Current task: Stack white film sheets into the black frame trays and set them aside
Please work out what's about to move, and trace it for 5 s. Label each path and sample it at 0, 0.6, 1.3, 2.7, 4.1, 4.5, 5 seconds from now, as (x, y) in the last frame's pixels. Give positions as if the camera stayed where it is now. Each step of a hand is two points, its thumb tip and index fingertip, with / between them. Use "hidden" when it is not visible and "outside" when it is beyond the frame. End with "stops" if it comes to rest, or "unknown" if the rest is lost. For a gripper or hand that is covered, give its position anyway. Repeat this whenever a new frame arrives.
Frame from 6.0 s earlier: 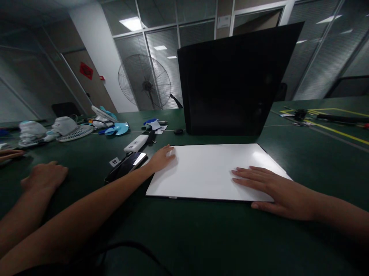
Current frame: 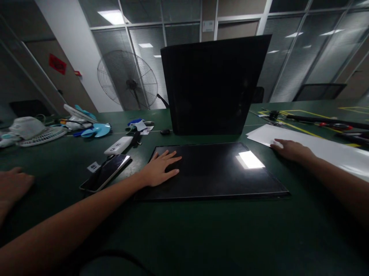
glossy white film sheet: (314, 147) (329, 151) (335, 153) hidden (251, 176) (269, 174) (273, 175)
right hand: (271, 143)/(275, 140) (266, 145)/(273, 144) (263, 145)/(271, 143) (235, 168)/(225, 148) (220, 203)/(216, 186) (219, 202)/(231, 185) (229, 206)/(210, 184)

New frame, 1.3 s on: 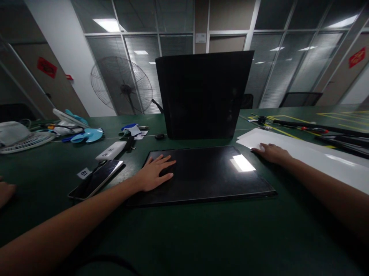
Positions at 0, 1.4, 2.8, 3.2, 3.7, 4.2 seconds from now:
glossy white film sheet: (306, 153) hidden (233, 175) (249, 172) (250, 172) (268, 174)
right hand: (253, 148)/(260, 146) (226, 170)/(216, 151) (212, 204)/(209, 187) (212, 203)/(223, 186) (220, 206)/(202, 186) (227, 189)/(227, 191)

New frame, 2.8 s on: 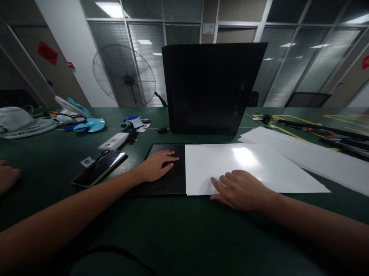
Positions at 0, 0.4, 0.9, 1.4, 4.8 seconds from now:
glossy white film sheet: (245, 169) (261, 167) (266, 167) (281, 170) (267, 153)
right hand: (214, 198)/(211, 182) (214, 197)/(225, 182) (222, 200)/(205, 180) (230, 184)/(229, 186) unknown

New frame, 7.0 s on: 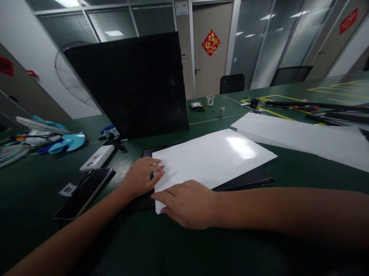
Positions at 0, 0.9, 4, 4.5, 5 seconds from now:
glossy white film sheet: (210, 161) (200, 160) (200, 169) stops
right hand: (161, 213)/(153, 198) (220, 192)/(206, 168) (220, 187)/(206, 168) (223, 190)/(210, 173) (223, 190)/(210, 173)

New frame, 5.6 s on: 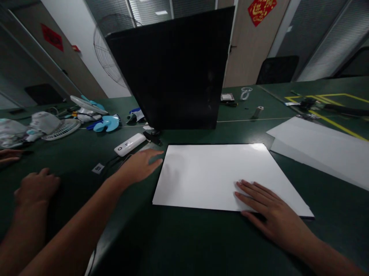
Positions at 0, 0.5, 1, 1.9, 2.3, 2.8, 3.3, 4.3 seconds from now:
translucent white film sheet: (323, 153) (323, 153) (323, 149) (350, 160) (295, 180) (220, 181) (219, 181) hidden
white film sheet: hidden hidden hidden hidden (361, 165) (361, 165) (359, 159) (298, 187)
left hand: (160, 159)/(162, 153) (169, 184)/(171, 168) (167, 182)/(170, 168) (170, 182)/(173, 165) (170, 181)/(172, 166) (171, 184)/(168, 163) (170, 178)/(171, 165) (169, 178)/(171, 165)
right hand: (245, 213)/(233, 195) (288, 152)/(305, 142) (290, 156)/(301, 150) (305, 151)/(310, 155) (240, 181)/(236, 175) (166, 220)/(170, 193) (310, 151)/(330, 151) (265, 185)/(251, 165)

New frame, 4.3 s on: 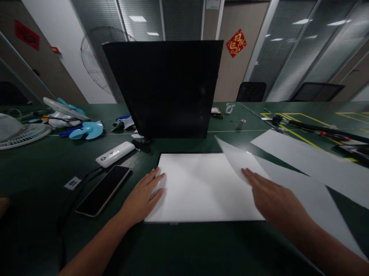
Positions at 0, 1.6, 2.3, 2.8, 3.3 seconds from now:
white film sheet: (285, 188) (214, 186) hidden hidden hidden
white film sheet: (317, 161) (302, 155) (215, 192) (216, 188) (209, 186)
left hand: (163, 189)/(165, 175) (164, 193)/(164, 175) (162, 183)/(160, 169) (160, 178)/(159, 165) (159, 178)/(160, 167)
right hand: (257, 189)/(243, 171) (303, 154)/(311, 155) (201, 225)/(195, 207) (261, 160)/(259, 161) unknown

